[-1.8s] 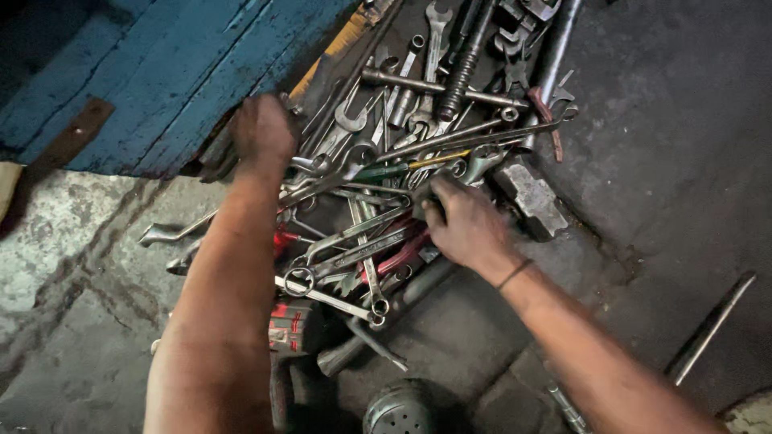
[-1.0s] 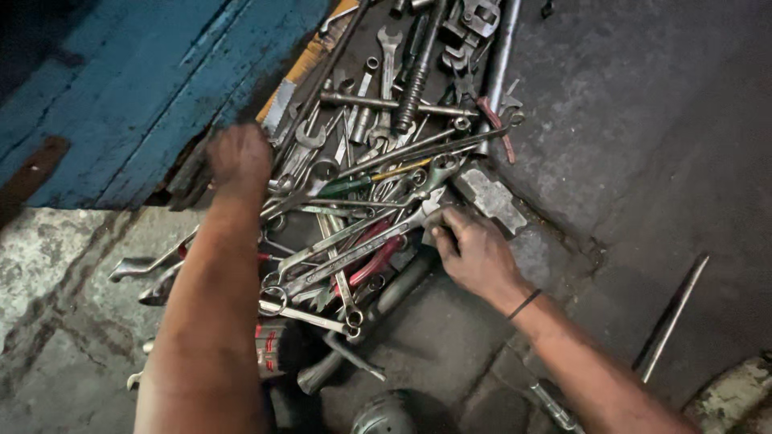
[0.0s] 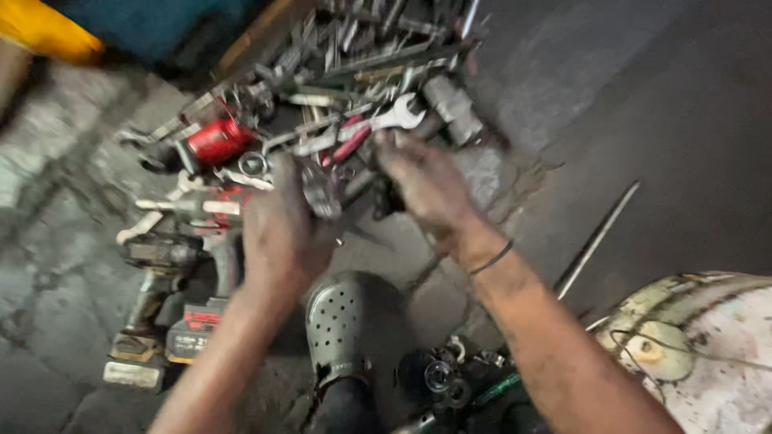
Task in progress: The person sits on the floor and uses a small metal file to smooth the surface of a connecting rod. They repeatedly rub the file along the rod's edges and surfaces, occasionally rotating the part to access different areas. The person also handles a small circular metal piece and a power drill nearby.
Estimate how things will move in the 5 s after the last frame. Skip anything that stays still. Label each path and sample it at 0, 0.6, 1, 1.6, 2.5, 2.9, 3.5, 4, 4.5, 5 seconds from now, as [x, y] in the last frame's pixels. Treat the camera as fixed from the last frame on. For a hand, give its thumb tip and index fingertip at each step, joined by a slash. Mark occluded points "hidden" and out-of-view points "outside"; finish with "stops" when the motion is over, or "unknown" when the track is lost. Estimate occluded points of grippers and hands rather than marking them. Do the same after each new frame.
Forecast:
metal connecting rod: [318, 193] outside outside outside outside outside outside outside outside outside
flat dark metal file: [384, 187] hidden outside outside [425, 412] outside outside outside outside outside
left hand: [335, 203]/[300, 173] outside outside outside outside outside outside outside outside outside

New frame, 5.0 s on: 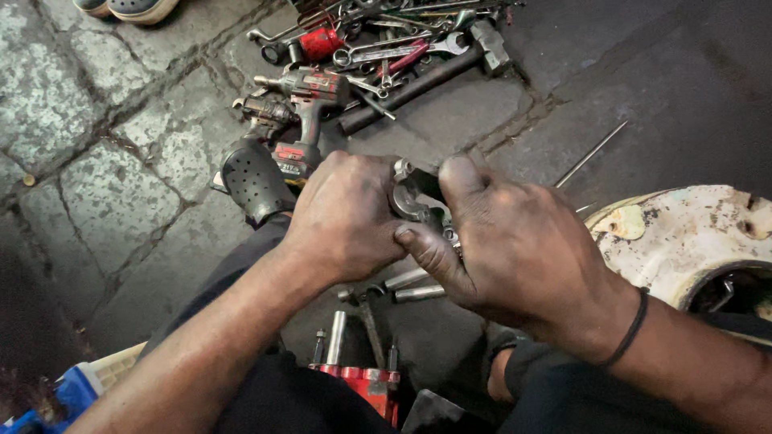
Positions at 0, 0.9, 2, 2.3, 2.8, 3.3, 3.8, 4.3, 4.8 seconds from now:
metal connecting rod: [407, 198] [408, 197] [402, 187] [403, 177] [398, 181] [396, 189] [397, 180] [396, 195] [395, 203]
flat dark metal file: [428, 184] [435, 191] [430, 179] [428, 168] [423, 174] [423, 188] [425, 176] [415, 190] [417, 203]
left hand: [420, 229]/[397, 203] [438, 233]/[405, 202] [441, 221]/[424, 211] [441, 208]/[421, 196] [432, 210]/[406, 199] [424, 222]/[398, 205] [431, 209]/[406, 197] [418, 222]/[396, 209] [412, 227]/[391, 215]
right hand: [404, 234]/[453, 196] [424, 242]/[468, 202] [446, 199]/[456, 186] [444, 188]/[462, 183] [431, 189]/[451, 181] [430, 206]/[451, 201] [439, 195]/[458, 186] [425, 216]/[442, 201] [422, 224]/[437, 216]

